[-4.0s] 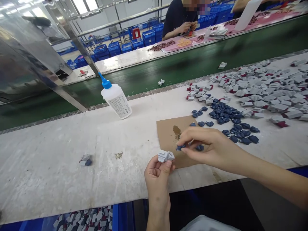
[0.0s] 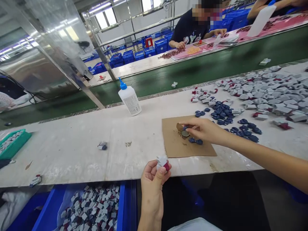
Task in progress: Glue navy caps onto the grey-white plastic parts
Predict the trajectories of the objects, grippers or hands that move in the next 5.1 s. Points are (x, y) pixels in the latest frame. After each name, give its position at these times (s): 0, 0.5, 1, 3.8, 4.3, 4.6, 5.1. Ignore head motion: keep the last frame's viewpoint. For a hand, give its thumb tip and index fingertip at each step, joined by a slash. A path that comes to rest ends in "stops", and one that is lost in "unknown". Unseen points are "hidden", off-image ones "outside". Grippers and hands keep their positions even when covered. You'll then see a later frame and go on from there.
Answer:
grey-white plastic part: (163, 164) (151, 157) (154, 154) hidden hidden hidden hidden
grey-white plastic part: hidden hidden hidden (88, 105) (112, 96) (117, 105) (126, 122)
left hand: (164, 165)/(158, 163) (154, 155)/(152, 158) (155, 153)/(149, 152) (90, 102)/(87, 103) (114, 96)/(112, 94) unknown
right hand: (187, 130)/(179, 126) (183, 131)/(183, 130) (185, 131)/(183, 132) unknown

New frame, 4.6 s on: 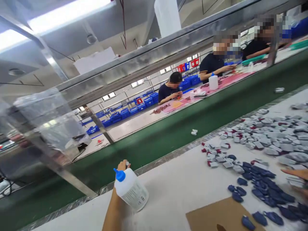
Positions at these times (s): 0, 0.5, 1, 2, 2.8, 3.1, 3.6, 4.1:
grey-white plastic part: (114, 198) outside outside outside stops
navy cap: hidden hidden (270, 194) outside outside outside hidden hidden

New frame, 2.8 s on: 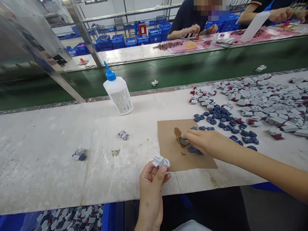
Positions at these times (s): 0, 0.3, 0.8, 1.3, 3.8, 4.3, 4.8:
grey-white plastic part: (161, 162) (162, 165) (166, 170) (159, 173) hidden hidden hidden
navy cap: (187, 140) (183, 140) (178, 166) (171, 172) hidden hidden hidden
grey-white plastic part: hidden hidden hidden hidden hidden (99, 128) (157, 157)
navy cap: hidden hidden hidden hidden hidden (237, 120) (192, 159)
left hand: (166, 163)/(163, 160) (168, 166)/(163, 161) (177, 173)/(171, 167) (166, 178)/(162, 169) unknown
right hand: (191, 140)/(184, 140) (189, 142)/(181, 140) (183, 170)/(179, 169) (176, 174)/(175, 180) unknown

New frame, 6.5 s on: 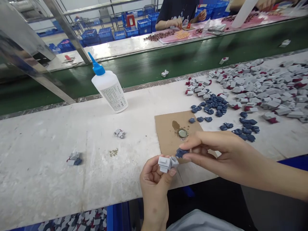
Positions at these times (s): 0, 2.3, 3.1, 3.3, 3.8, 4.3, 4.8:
grey-white plastic part: hidden (194, 160) (159, 152) (157, 154) (159, 155) stops
navy cap: hidden hidden (225, 125) (213, 127) (213, 132) (197, 133) (181, 133)
left hand: (176, 166)/(163, 157) (181, 180)/(167, 166) (163, 156)/(157, 151) (162, 158)/(157, 151) (162, 159)/(157, 153) (163, 158)/(158, 153) (162, 159)/(160, 155)
right hand: (185, 156)/(182, 153) (195, 162)/(180, 149) (223, 127)/(220, 127) (214, 128)/(210, 127) (220, 132)/(209, 133) (200, 133)/(194, 135) (185, 132)/(180, 133)

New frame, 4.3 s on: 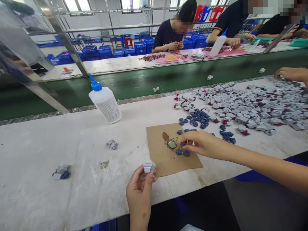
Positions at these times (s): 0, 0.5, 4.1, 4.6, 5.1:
navy cap: (183, 144) (170, 144) hidden hidden hidden
grey-white plastic part: hidden hidden hidden (82, 112) (77, 92)
navy cap: hidden hidden (218, 138) (213, 133) (209, 130)
right hand: (186, 144)/(181, 145) (173, 143)/(169, 144) (217, 142)/(212, 136) unknown

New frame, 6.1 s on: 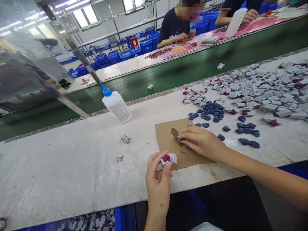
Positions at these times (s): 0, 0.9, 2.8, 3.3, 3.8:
navy cap: (180, 139) (180, 150) hidden hidden hidden
right hand: (185, 139)/(180, 139) (180, 153)/(179, 150) unknown

